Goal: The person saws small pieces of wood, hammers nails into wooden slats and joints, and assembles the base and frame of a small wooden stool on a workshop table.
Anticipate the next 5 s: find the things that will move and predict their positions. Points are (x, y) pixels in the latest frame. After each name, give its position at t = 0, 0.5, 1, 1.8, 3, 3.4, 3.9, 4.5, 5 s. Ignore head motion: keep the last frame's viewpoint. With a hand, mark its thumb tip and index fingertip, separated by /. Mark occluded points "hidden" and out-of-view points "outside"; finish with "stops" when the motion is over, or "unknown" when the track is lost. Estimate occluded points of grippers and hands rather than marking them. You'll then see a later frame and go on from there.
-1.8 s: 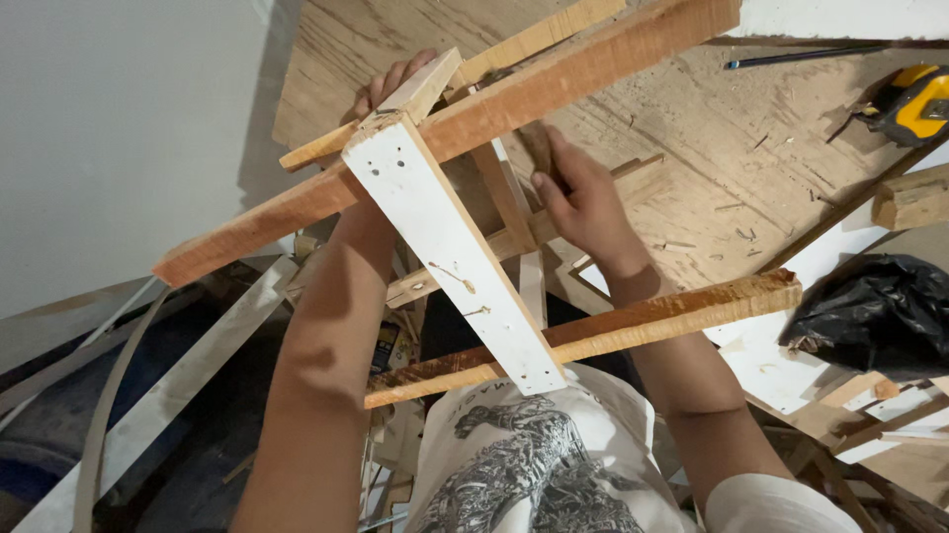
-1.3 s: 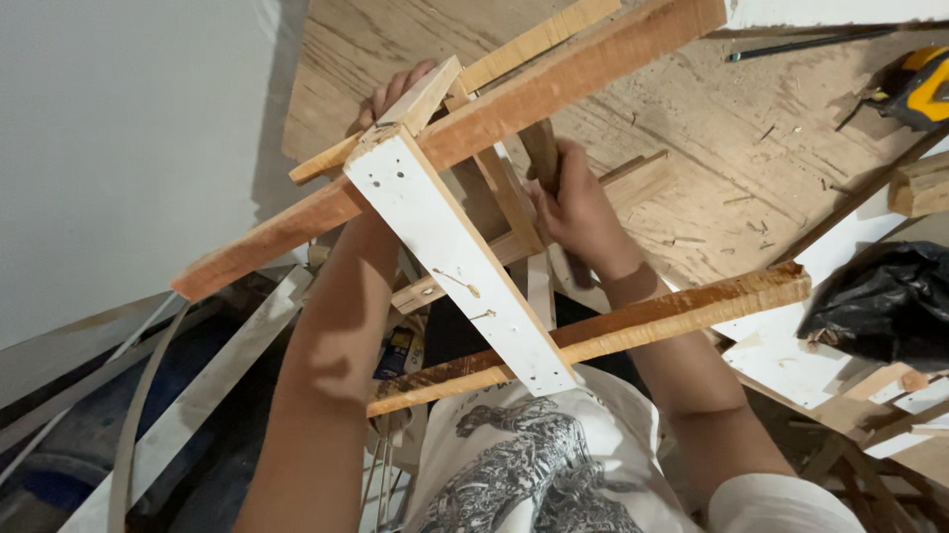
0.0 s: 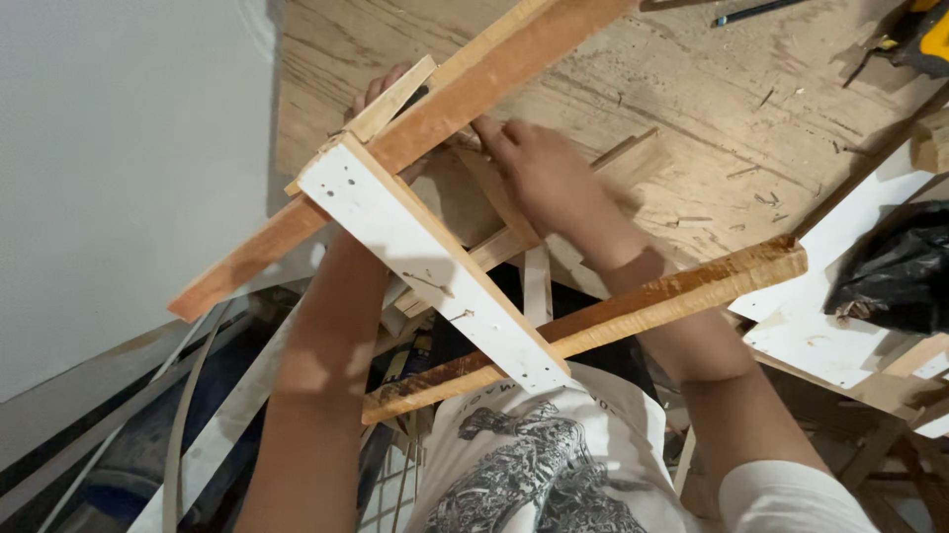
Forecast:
wooden stool frame: (430, 255) (424, 254) (422, 249) (426, 242) (442, 253) (433, 251) (439, 249) (428, 210) (430, 211)
wooden-handled claw hammer: (497, 152) (479, 170) (473, 163) (462, 161) (477, 155) (477, 162) (469, 166) (477, 169) (477, 190)
left hand: (448, 126)/(418, 75) (441, 119)/(417, 76) (437, 122)/(420, 88) (481, 239)/(494, 228) (529, 228)/(530, 220) (533, 206)/(528, 207) (528, 217)/(533, 219) (528, 204)/(528, 192) (526, 206)/(529, 182)
right hand: (503, 161)/(479, 115) (495, 208)/(476, 150) (503, 204)/(484, 151) (504, 212)/(491, 143) (517, 198)/(500, 145) (552, 254)/(529, 188) (542, 251)/(522, 195) (550, 246)/(537, 204) (544, 258)/(532, 216)

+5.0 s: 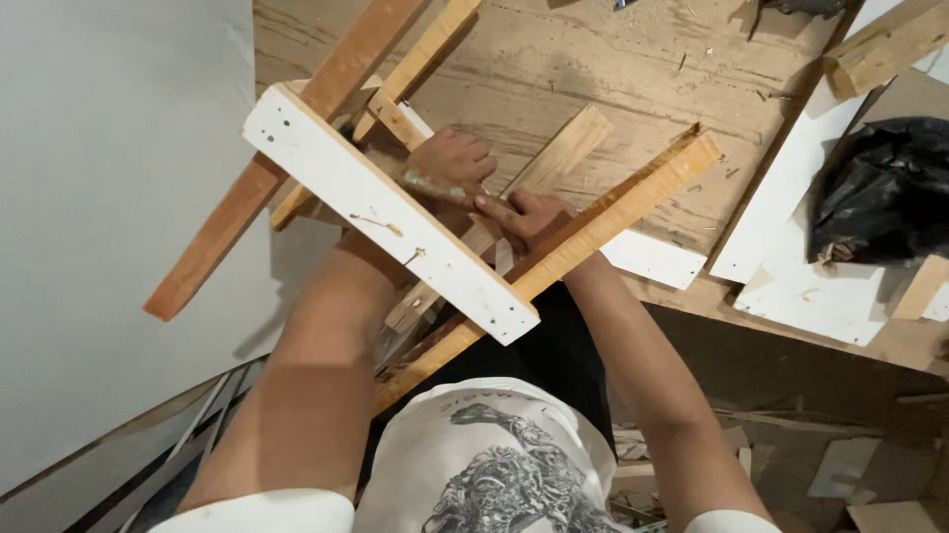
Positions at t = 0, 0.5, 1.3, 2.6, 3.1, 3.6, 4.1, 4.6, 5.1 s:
wooden stool frame: (393, 212) (390, 234) (401, 235) (406, 241) stops
wooden-handled claw hammer: (430, 181) (510, 158) (442, 179) (443, 159) (442, 150) (441, 159) (438, 155) (440, 174) (442, 171)
left hand: (484, 195)/(481, 171) (490, 184)/(478, 169) (470, 164)/(458, 175) (460, 158)/(459, 162) (464, 169)/(459, 168) (460, 161)/(459, 166) (455, 162)/(449, 167) (451, 152)/(450, 162) (455, 159)/(450, 164)
right hand: (508, 239)/(484, 195) (562, 223)/(551, 181) (520, 210)/(471, 179) (521, 209)/(475, 179) (522, 203)/(472, 165) (516, 204)/(467, 174) (501, 208)/(460, 173) stops

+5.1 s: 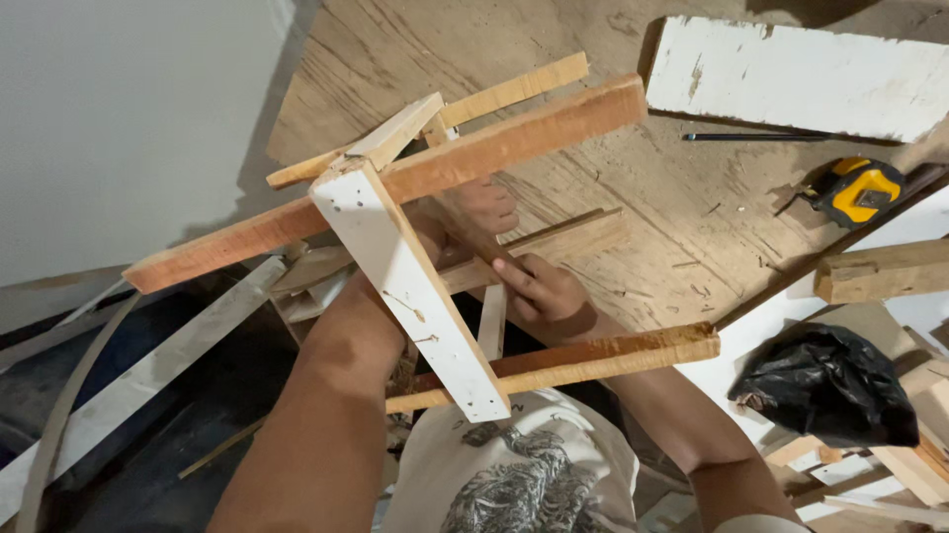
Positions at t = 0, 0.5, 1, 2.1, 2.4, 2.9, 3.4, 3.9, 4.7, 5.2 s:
wooden-handled claw hammer: (472, 232) (479, 210) (491, 205) (470, 216) (469, 219) (474, 213) (475, 210) (476, 220) (486, 210) (499, 196)
left hand: (488, 223)/(481, 224) (501, 224)/(496, 227) (481, 212)/(486, 226) (494, 216)/(491, 222) (500, 225)/(493, 226) (501, 229)/(495, 227) (489, 229)/(485, 227) (494, 236)/(489, 233) (499, 235)/(494, 228) (496, 252)/(491, 240)
right hand: (515, 287)/(494, 252) (522, 282)/(507, 245) (529, 275)/(512, 235) (517, 280)/(492, 253) (515, 285)/(489, 255) (510, 281)/(488, 249) (514, 281)/(496, 245) (509, 282)/(494, 243) (512, 281)/(518, 231) (508, 266)/(528, 227)

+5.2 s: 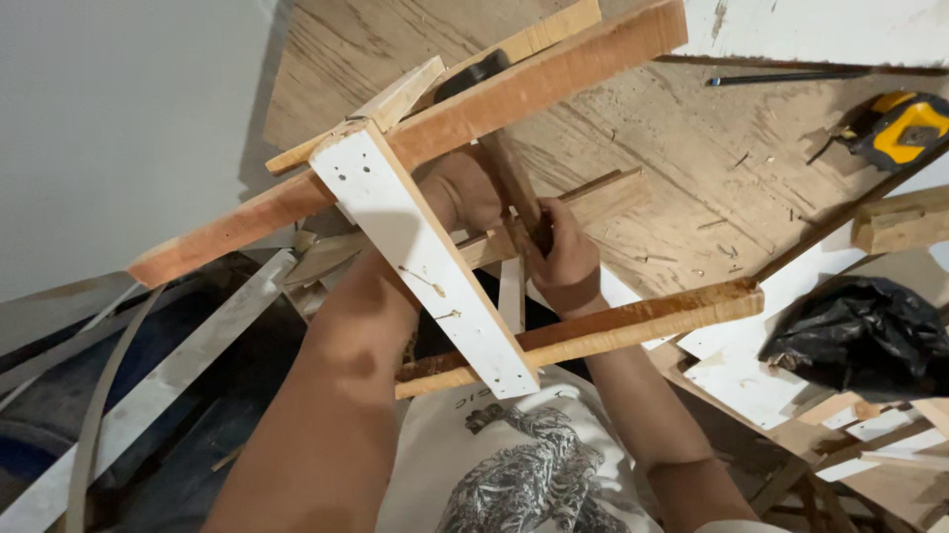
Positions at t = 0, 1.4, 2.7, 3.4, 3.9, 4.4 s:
wooden stool frame: (427, 255) (421, 246) (412, 236) (415, 238) (408, 198) (421, 202)
wooden-handled claw hammer: (509, 166) (504, 157) (486, 164) (473, 177) (478, 183) (475, 175)
left hand: (510, 224)/(503, 212) (518, 232)/(517, 204) (493, 227)/(493, 214) (500, 221)/(502, 219) (507, 247)/(508, 247) (504, 249)/(501, 250)
right hand: (522, 239)/(541, 196) (565, 203)/(541, 164) (537, 228)/(523, 185) (507, 254)/(509, 203) (510, 277)/(511, 215) (520, 256)/(510, 209)

